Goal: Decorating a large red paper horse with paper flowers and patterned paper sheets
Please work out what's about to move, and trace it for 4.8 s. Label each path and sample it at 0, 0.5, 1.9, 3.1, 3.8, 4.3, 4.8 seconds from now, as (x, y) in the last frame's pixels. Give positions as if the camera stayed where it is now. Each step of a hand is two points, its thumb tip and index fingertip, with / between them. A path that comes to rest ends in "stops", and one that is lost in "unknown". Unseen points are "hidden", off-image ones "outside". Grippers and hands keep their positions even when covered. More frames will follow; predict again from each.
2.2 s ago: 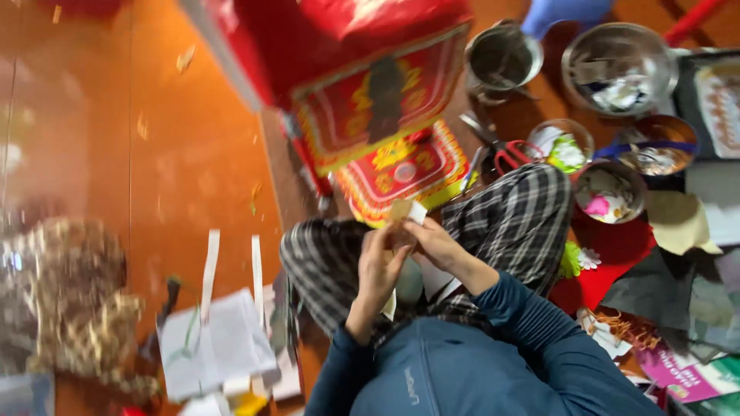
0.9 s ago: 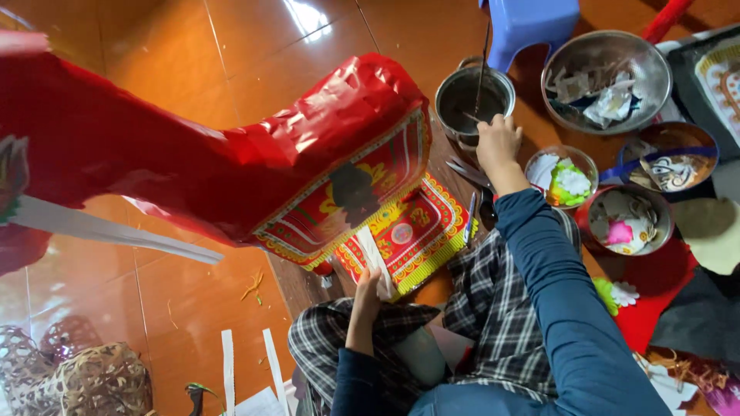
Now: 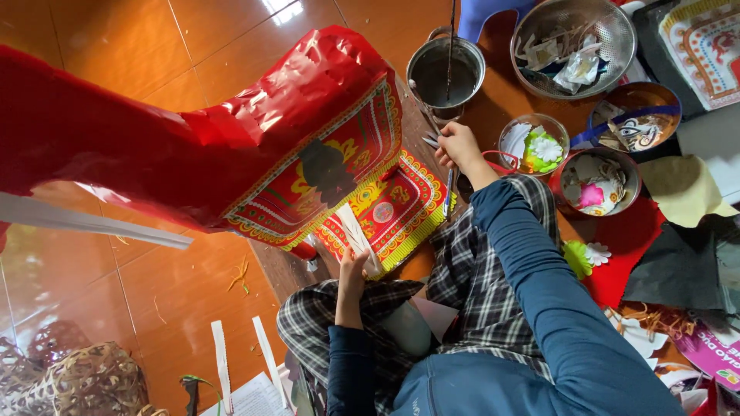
yellow fringed paper strip with white back: (358, 238) (364, 243) (385, 239) (383, 242) (376, 244) (367, 246) (363, 251)
wooden glue stick with white tip: (428, 119) (429, 127) (355, 217) (382, 278) (403, 274) (336, 258) (336, 258)
left hand: (369, 246)/(358, 237) (376, 249)/(366, 240) (398, 259)/(389, 252) (388, 258)/(385, 254) (392, 259)/(384, 253) (372, 257)/(380, 259) (376, 259)/(375, 256)
right hand: (440, 139)/(438, 134) (450, 140)/(442, 144) (377, 215)/(382, 214) (435, 290)/(412, 281) (444, 290)/(430, 280) (385, 264)/(371, 254) (383, 265)/(371, 256)

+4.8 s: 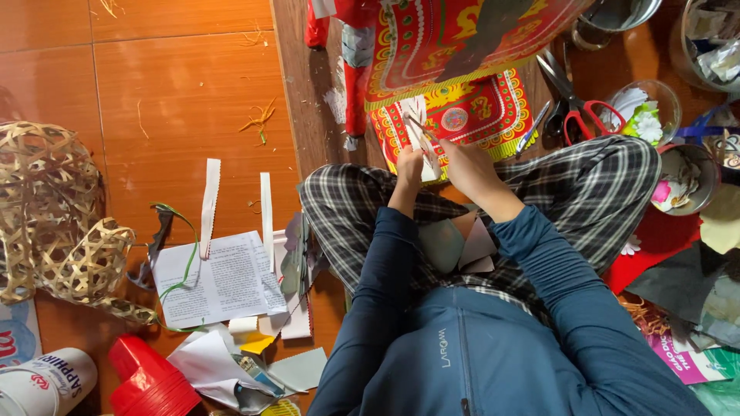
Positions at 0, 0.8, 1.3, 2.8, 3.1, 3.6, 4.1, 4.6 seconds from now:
yellow fringed paper strip with white back: (419, 136) (420, 137) (414, 134) (413, 137) (408, 133) (423, 135) (406, 148) (406, 152)
wooden glue stick with white tip: (424, 131) (425, 132) (440, 161) (411, 122) (409, 120) (439, 113) (576, 108) (568, 24)
left hand: (431, 151)/(429, 148) (429, 147)/(429, 150) (405, 131)/(415, 143) (439, 160)/(439, 155) (441, 162)/(441, 156) (441, 162)/(441, 160) (425, 171)/(424, 170) (411, 163)/(420, 161)
right hand: (456, 160)/(441, 144) (448, 157)/(443, 148) (472, 195)/(456, 173) (441, 134)/(432, 136) (437, 133)/(427, 136) (458, 128)/(454, 127) (590, 144)/(583, 137) (539, 73)/(538, 66)

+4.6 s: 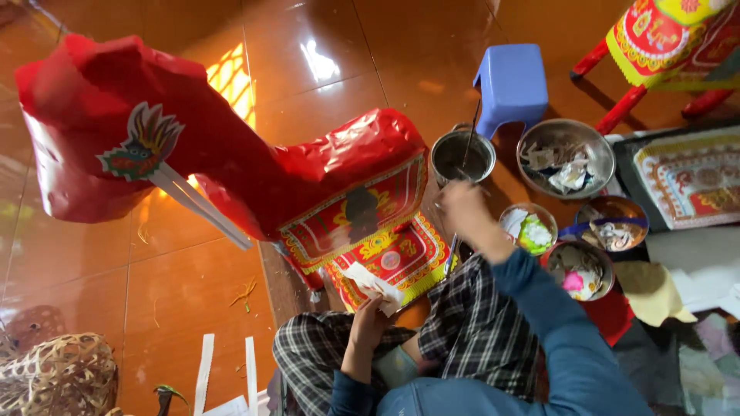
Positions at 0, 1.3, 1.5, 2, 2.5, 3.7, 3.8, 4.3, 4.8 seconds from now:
yellow fringed paper strip with white back: (373, 287) (365, 284) (352, 268) (237, 167) (155, 62) (216, 74) (202, 83) (193, 94) (186, 97)
wooden glue stick with white tip: (449, 179) (463, 203) stops
left hand: (379, 295)/(387, 291) (361, 333)/(354, 315) (317, 323)/(309, 306) (106, 267)/(66, 256) (30, 105)/(17, 99) unknown
right hand: (445, 210)/(443, 206) (391, 264)/(384, 268) (405, 232)/(401, 234) (369, 101)/(356, 66) unknown

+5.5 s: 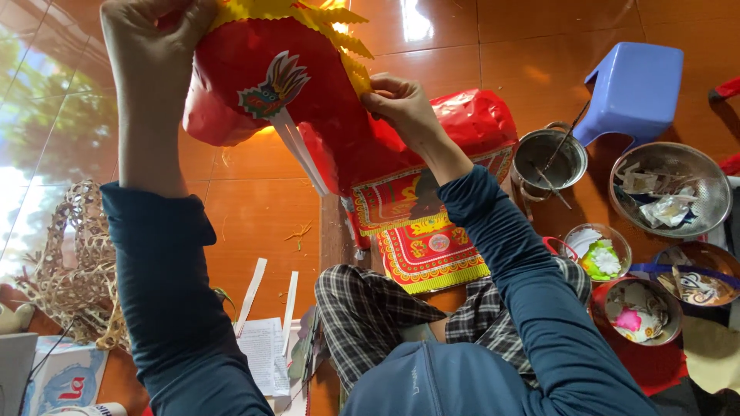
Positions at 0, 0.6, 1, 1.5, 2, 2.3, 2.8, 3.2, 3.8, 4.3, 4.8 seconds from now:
large red paper horse: (364, 144) (364, 144) (364, 144) (364, 144) (364, 144) (364, 144) (409, 137) (455, 96) (448, 56) (416, 142) (429, 154)
yellow fringed paper strip with white back: (318, 20) (317, 20) (316, 19) (320, 18) (364, 68) (389, 68) (423, 67) (419, 67) (414, 67) (409, 68) hidden
left hand: outside (215, 1)/outside (213, 7)/outside outside (143, 52)/(100, 26) (166, 143)/(138, 130) (393, 235)/(375, 206) (412, 214)/(411, 205) (366, 229)/(367, 224) (380, 237)/(372, 230) (394, 237)/(389, 228)
right hand: (366, 99)/(361, 85) (367, 103)/(360, 92) (356, 65)/(366, 13) (357, 90)/(363, 54) (372, 106)/(375, 81) (459, 164)/(456, 153) (442, 286)/(444, 280) (366, 203)/(381, 169) (390, 153)/(393, 148) (455, 178)/(457, 155) (482, 150)/(488, 130)

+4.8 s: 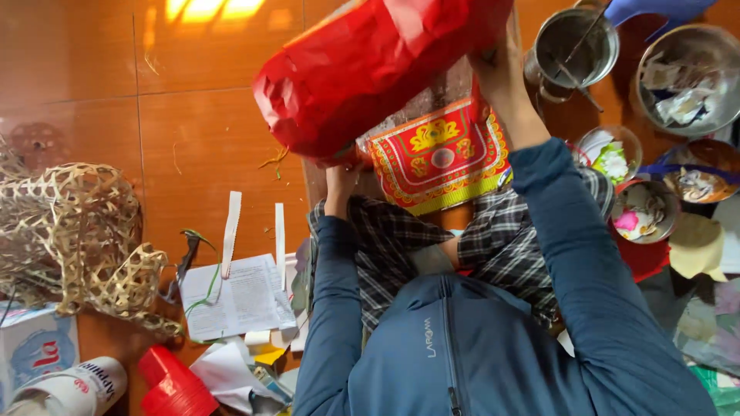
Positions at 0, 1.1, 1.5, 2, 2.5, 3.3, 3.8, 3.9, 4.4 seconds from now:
large red paper horse: (399, 52) (371, 7) (372, 25) (380, 12) (378, 18) (391, 39) (389, 33) (388, 37) (399, 34)
wooden glue stick with white tip: (580, 88) (533, 82) (550, 65) outside outside (428, 116) (301, 176) (334, 165) (382, 144)
left hand: (362, 159)/(354, 149) (334, 179)/(328, 172) (345, 166)/(318, 152) (345, 163)/(326, 164) (345, 162)/(329, 167) (356, 165)/(343, 173) stops
right hand: (471, 45)/(480, 15) (530, 105)/(527, 99) (546, 93)/(544, 90) (550, 54)/(530, 39) (527, 62)/(517, 34) (438, 145)/(445, 140) (356, 186)/(352, 183) (384, 174)/(379, 172) (399, 166)/(400, 166)

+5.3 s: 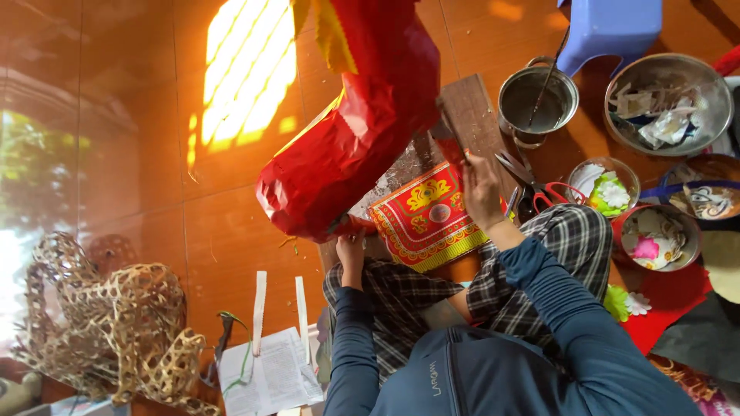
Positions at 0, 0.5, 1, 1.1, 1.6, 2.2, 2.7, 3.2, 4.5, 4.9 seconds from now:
large red paper horse: (364, 127) (361, 130) (364, 123) (363, 124) (323, 206) stops
yellow fringed paper strip with white back: (326, 32) (305, 36) (293, 47) (288, 41) (294, 67) hidden hidden hidden hidden hidden
wooden glue stick with white tip: (454, 132) (406, 174) (511, 109) (521, 115) (509, 127) (443, 191) (449, 227) (466, 239) hidden hidden
left hand: (366, 225)/(358, 228) (366, 227)/(352, 224) (366, 226)/(349, 231) (362, 228)/(346, 232) (402, 239)/(396, 226) (404, 246)/(393, 227) (400, 247)/(393, 229) (407, 259)/(393, 228) (314, 352)/(315, 351) (333, 352)/(332, 341)
right hand: (464, 165)/(458, 162) (431, 194)/(428, 190) (525, 133)/(520, 123) (532, 134)/(529, 126) (523, 155)/(520, 145) (452, 210)/(443, 206) (477, 230)/(463, 222) (495, 239)/(486, 238) (496, 141)/(491, 136) (484, 172)/(479, 170)

